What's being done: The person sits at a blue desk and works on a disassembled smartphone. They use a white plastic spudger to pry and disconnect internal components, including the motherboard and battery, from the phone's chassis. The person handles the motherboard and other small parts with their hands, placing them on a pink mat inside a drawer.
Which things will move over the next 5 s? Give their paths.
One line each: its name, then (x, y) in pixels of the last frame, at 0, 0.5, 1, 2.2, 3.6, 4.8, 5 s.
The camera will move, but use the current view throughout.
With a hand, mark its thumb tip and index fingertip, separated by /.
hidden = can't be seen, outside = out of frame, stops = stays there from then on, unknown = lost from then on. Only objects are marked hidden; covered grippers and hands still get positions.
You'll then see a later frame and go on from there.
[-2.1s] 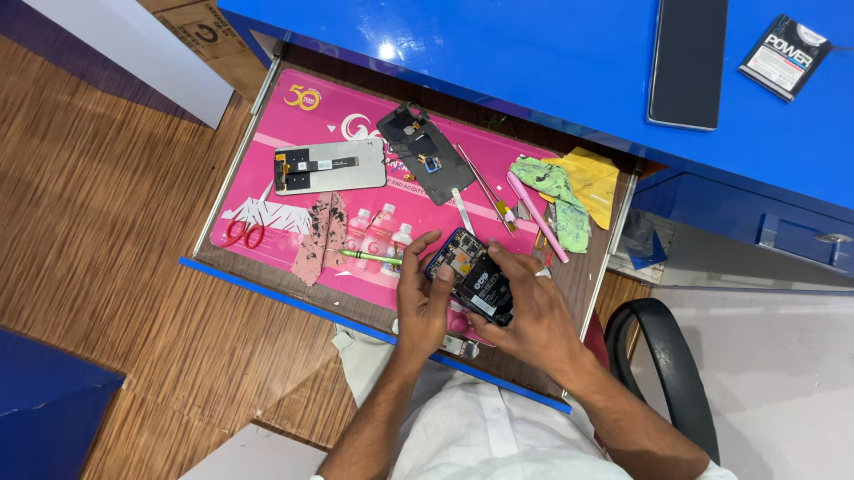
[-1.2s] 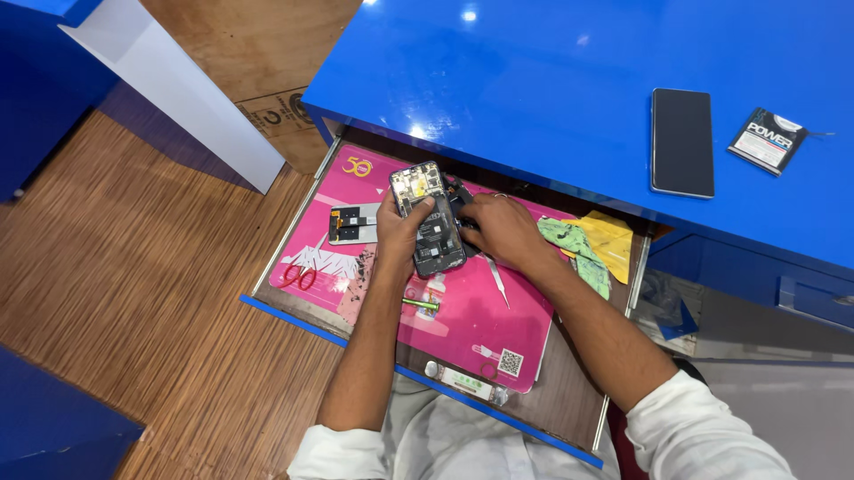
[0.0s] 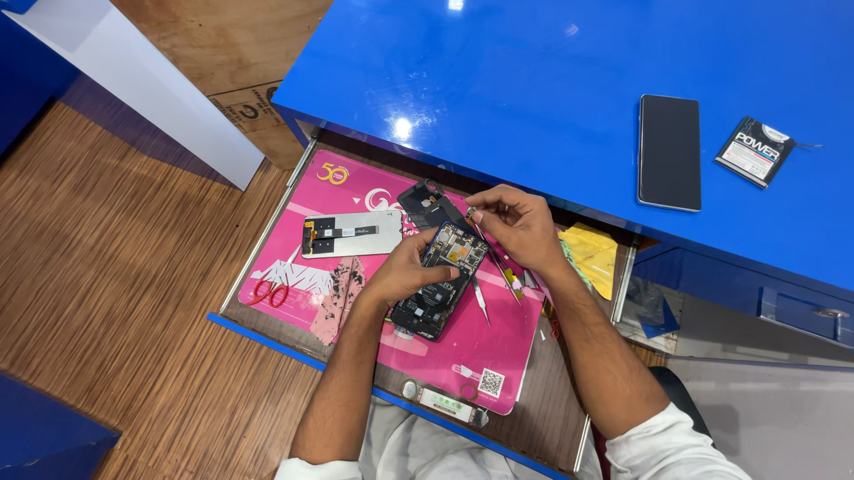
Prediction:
opened phone chassis with battery: (440, 280) (436, 269) (430, 252) (441, 269) stops
white-silver tweezer-like pry tool: (480, 299) (480, 299) (480, 299) (458, 242) (432, 244) (467, 250) (460, 247)
phone motherboard: (458, 247) (446, 232) (426, 213) (439, 228) stops
small gold camera module: (475, 215) (479, 253) (474, 316) stops
left hand: (457, 275)/(462, 241) (450, 256)/(449, 224) (435, 235)/(433, 213) (397, 211)/(456, 224) (411, 216)/(455, 231) stops
right hand: (476, 216)/(470, 203) (482, 257)/(481, 244) (497, 296)/(509, 286) (465, 252)/(469, 236) (434, 255)/(446, 238) (463, 255)/(473, 235) (462, 256)/(472, 236)

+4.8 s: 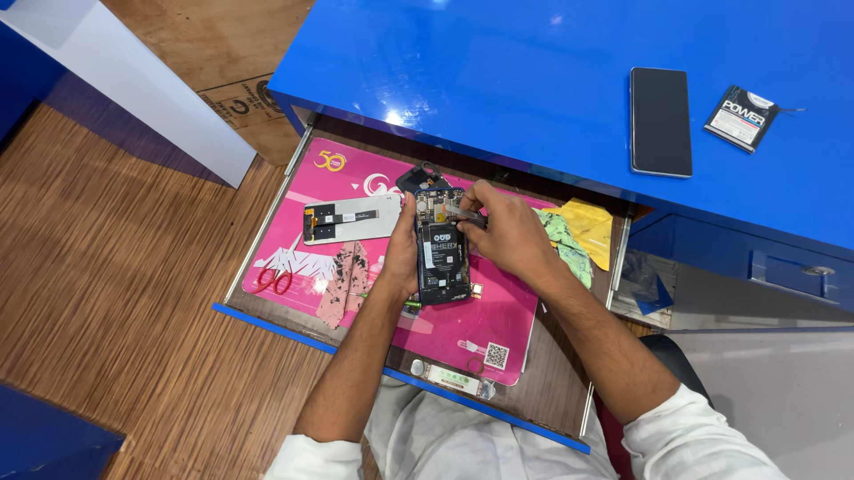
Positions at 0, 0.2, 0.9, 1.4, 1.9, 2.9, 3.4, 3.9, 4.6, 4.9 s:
opened phone chassis with battery: (443, 247) (442, 247) (442, 250) (440, 247) (443, 251) (449, 268) stops
white-silver tweezer-like pry tool: (466, 216) (458, 213) (465, 217) (538, 189) (525, 197) (518, 189) (507, 197) stops
phone motherboard: (439, 207) (438, 207) (442, 210) (441, 207) (444, 211) (462, 232) (465, 235) stops
left hand: (404, 192)/(457, 207) (405, 192)/(457, 207) (419, 196)/(460, 214) (437, 206)/(458, 208) (462, 232)/(462, 213) (467, 266)/(473, 231) stops
right hand: (460, 227)/(470, 206) (459, 228)/(469, 207) (461, 231)/(472, 211) (562, 157)/(515, 191) (507, 206)/(503, 193) (503, 208)/(501, 196) (490, 212)/(485, 205) stops

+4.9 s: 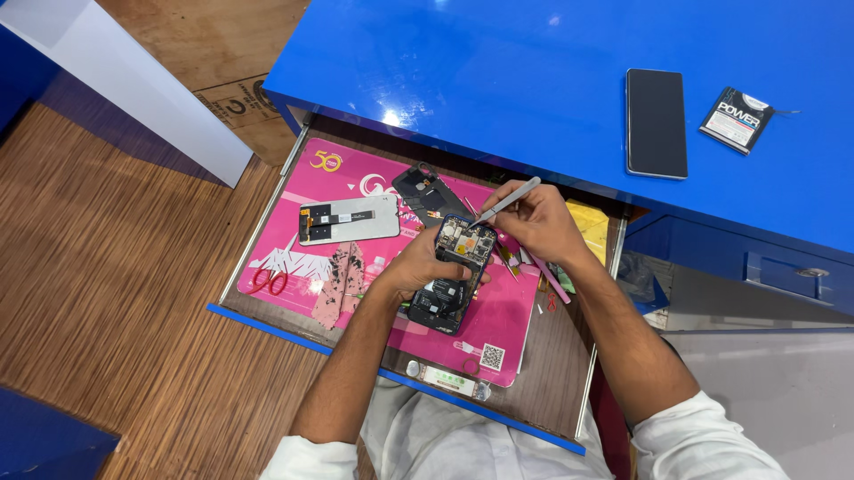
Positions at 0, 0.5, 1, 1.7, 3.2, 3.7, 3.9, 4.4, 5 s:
opened phone chassis with battery: (451, 275) (455, 289) (473, 230) (442, 235) (432, 234) (426, 235) (430, 240) (435, 246) (434, 249)
white-silver tweezer-like pry tool: (506, 201) (489, 200) (562, 179) (549, 232) (556, 228) (508, 271) stops
phone motherboard: (466, 241) (477, 257) (511, 223) (477, 255) (463, 251) (453, 254) (456, 265) (470, 263) (501, 261)
left hand: (468, 275)/(476, 237) (436, 209)/(483, 231) (361, 201)/(457, 193) (406, 203)/(430, 186) (373, 201)/(411, 192) (371, 198)/(407, 190) (383, 199)/(422, 195) (399, 201)/(435, 203) (425, 211)/(411, 207)
right hand: (493, 215)/(488, 209) (474, 212)/(471, 206) (533, 184)/(533, 178) (517, 239)/(525, 234) (520, 243)/(521, 236) (499, 293)/(507, 264) (486, 291)/(479, 247) (481, 295)/(482, 273) (518, 271)/(528, 268)

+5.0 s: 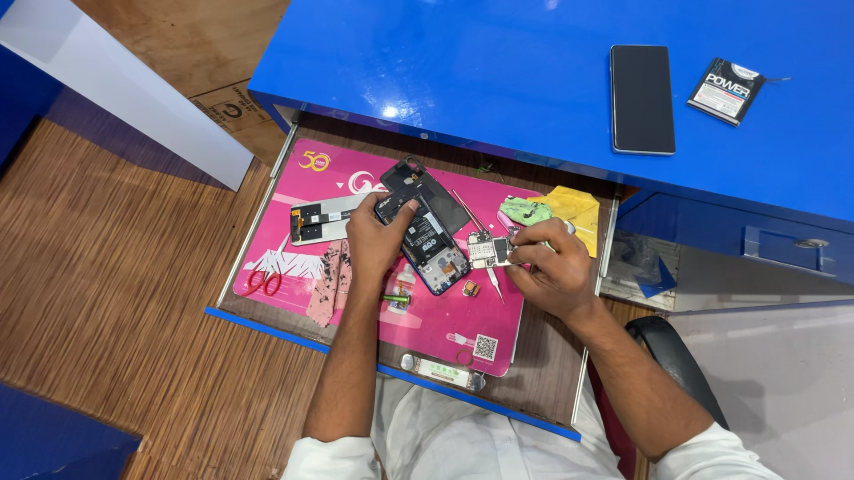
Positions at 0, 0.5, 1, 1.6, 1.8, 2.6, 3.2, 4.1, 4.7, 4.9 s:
opened phone chassis with battery: (423, 241) (422, 246) (436, 264) stops
phone motherboard: (490, 251) (497, 238) (451, 236) (447, 221) (445, 217) (432, 206) (439, 217) (442, 222) stops
small gold camera module: (470, 288) (470, 288) (470, 288) (466, 292) (467, 291) (460, 190) (454, 209) (458, 213) stops
left hand: (414, 204)/(400, 201) (403, 208)/(378, 207) (427, 213)/(445, 209) (419, 206)/(436, 198) (425, 212)/(432, 196) (420, 212)/(414, 195) (427, 217)/(422, 202) (437, 226)/(432, 208) stops
right hand: (507, 260)/(516, 256) (512, 247)/(523, 243) (469, 249)/(471, 241) (462, 305)/(462, 286) (466, 305)/(464, 289) (466, 189)/(460, 181) (460, 205)/(455, 198) (460, 213)/(459, 193) (464, 212)/(462, 200) (466, 211)/(463, 200)

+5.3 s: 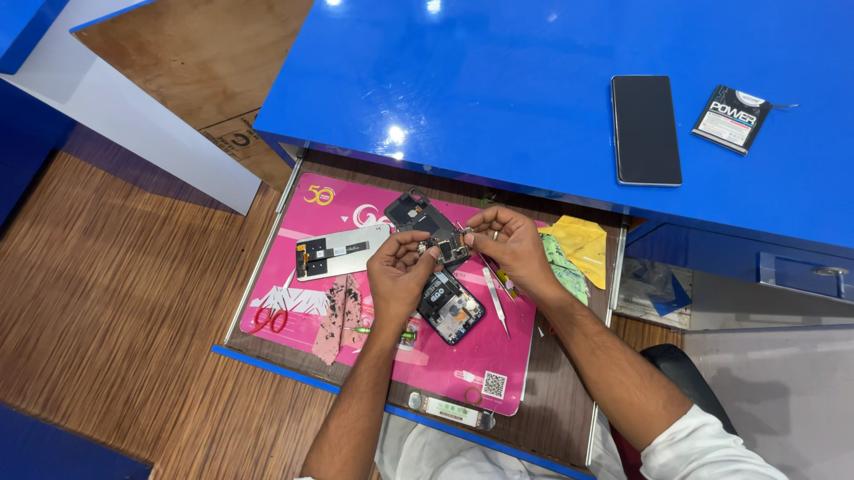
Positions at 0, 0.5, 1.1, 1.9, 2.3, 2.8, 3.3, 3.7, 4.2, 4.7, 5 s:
left hand: (435, 251)/(429, 235) (437, 251)/(432, 236) (436, 251)/(431, 235) (442, 257)/(437, 241) (442, 259)/(438, 243) (441, 263)/(437, 248) stops
right hand: (468, 238)/(466, 226) (465, 242)/(464, 225) (462, 245)/(461, 224) (460, 254)/(457, 240) (460, 256)/(460, 245) stops

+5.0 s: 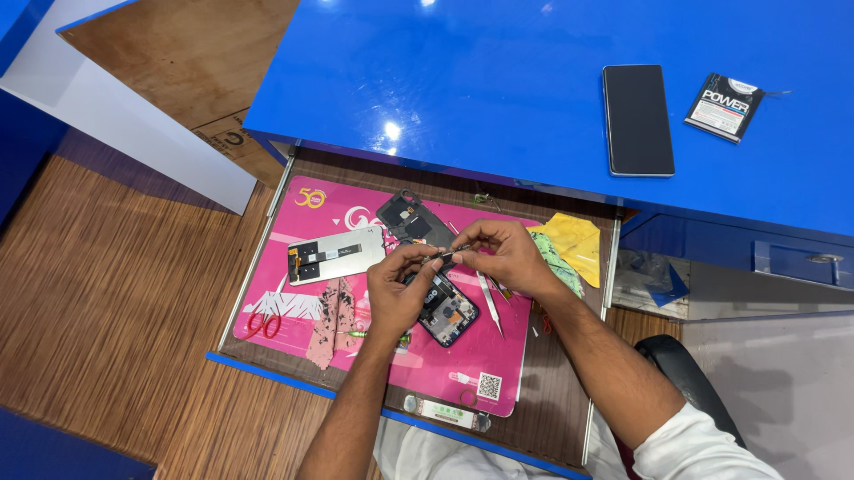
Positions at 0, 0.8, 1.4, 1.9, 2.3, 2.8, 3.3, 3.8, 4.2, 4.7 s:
phone motherboard: (443, 255) (441, 254) (443, 255) (408, 244) (357, 235) (338, 192) (365, 204) (375, 204) (405, 217) (414, 223)
small gold camera module: hidden hidden hidden (420, 237) (369, 224) (350, 182) (381, 198) (390, 199) (421, 219) hidden
left hand: (437, 264)/(435, 251) (432, 258)/(428, 244) (434, 261)/(432, 249) (395, 241)/(388, 229) (358, 236)/(335, 223) (339, 193)/(321, 184) (366, 200)/(350, 189) (375, 202)/(360, 189) (406, 212)/(387, 192) (420, 221)/(409, 202)
right hand: (459, 259)/(455, 247) (453, 265)/(448, 246) (454, 264)/(451, 253) (459, 241)/(454, 215) (477, 217)/(475, 212) (468, 232)/(466, 224) (439, 260)/(428, 229) (420, 248)/(413, 216) (438, 229)/(439, 199) (435, 233)/(436, 219)

